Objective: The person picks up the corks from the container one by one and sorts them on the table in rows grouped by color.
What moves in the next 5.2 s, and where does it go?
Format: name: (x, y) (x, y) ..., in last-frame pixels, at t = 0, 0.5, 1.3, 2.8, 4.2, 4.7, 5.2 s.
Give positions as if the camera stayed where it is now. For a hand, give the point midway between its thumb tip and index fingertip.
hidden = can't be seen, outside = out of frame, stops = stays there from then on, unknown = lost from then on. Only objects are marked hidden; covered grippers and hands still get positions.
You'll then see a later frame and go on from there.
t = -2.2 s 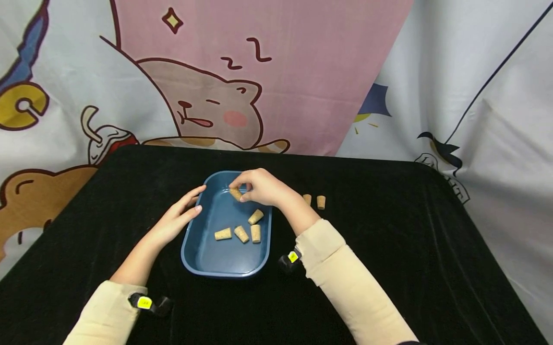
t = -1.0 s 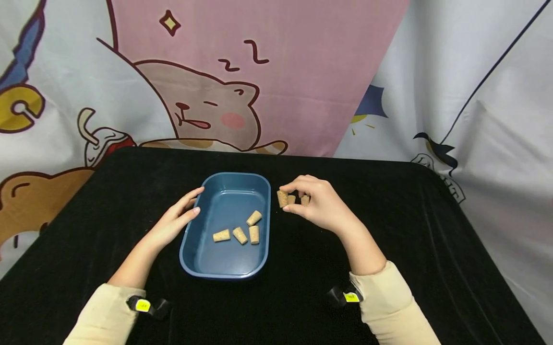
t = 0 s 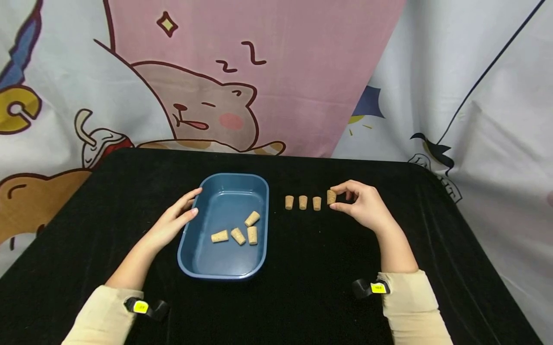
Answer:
right hand: (337, 198) (340, 202) (338, 205) (284, 206) (226, 233) stops

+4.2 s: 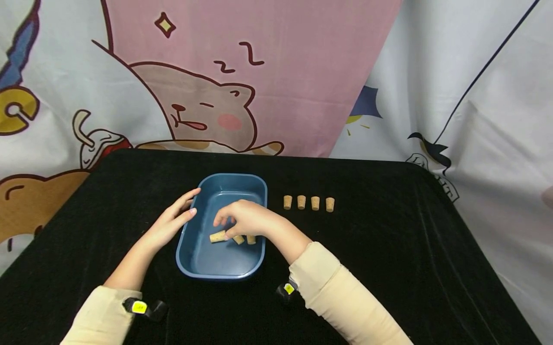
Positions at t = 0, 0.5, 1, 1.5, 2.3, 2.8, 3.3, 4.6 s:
light beige cork: (218, 237) (218, 236) (216, 235) (214, 227) (238, 215) (256, 204) (270, 195) (287, 215)
right hand: (225, 233) (224, 238) (223, 237) (220, 229) (248, 216) (265, 202) (282, 193) (291, 208)

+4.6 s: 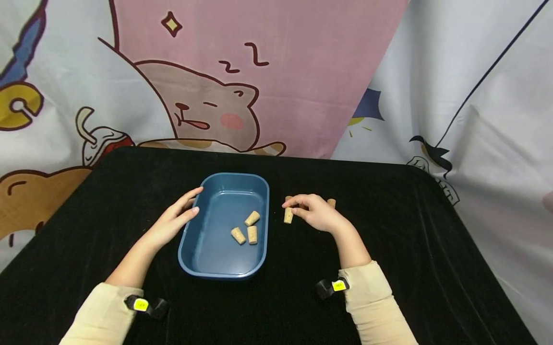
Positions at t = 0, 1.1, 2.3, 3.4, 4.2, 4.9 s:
light beige cork: (239, 236) (239, 236) (239, 236) (236, 236) (230, 229) (263, 216)
right hand: (293, 208) (295, 214) (249, 227) (238, 240) (232, 232) (266, 219)

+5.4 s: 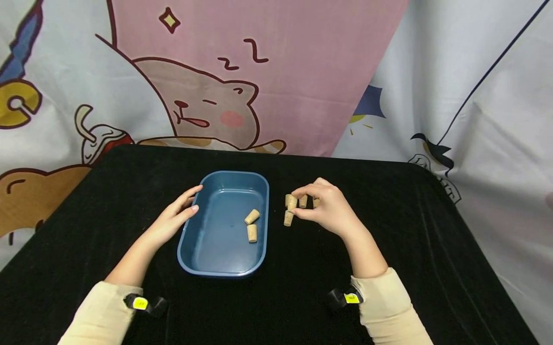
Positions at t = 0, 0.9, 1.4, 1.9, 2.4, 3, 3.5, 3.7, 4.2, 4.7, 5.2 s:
light beige cork: (292, 204) (302, 215) stops
right hand: (298, 205) (308, 216) (306, 217) (306, 213) (296, 209) (258, 227) (252, 231) (252, 233) (253, 236) (252, 233) (250, 226)

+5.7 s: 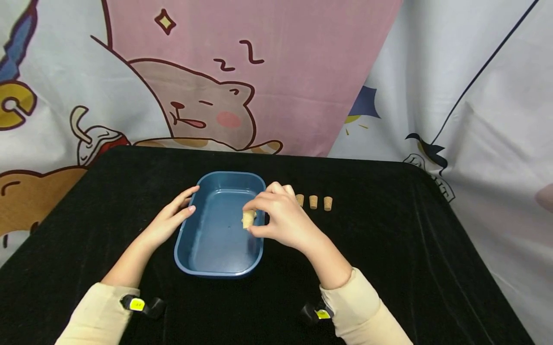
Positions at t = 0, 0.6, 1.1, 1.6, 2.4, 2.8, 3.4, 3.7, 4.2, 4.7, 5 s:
light beige cork: (248, 220) (273, 212) (305, 203) (316, 211) (315, 217) stops
right hand: (251, 222) (279, 214) (312, 205) (322, 211) (322, 216) (301, 204) (261, 214) (256, 216) (252, 220) stops

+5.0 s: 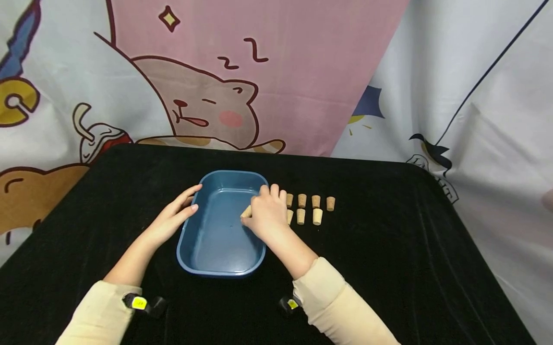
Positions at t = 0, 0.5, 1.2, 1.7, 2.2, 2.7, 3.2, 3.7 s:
light beige cork: (247, 213) (251, 208) (274, 206) (302, 204) (322, 208) (332, 214) (332, 219) (332, 219)
right hand: (253, 216) (256, 212) (279, 210) (308, 207) (328, 211) (338, 218) stops

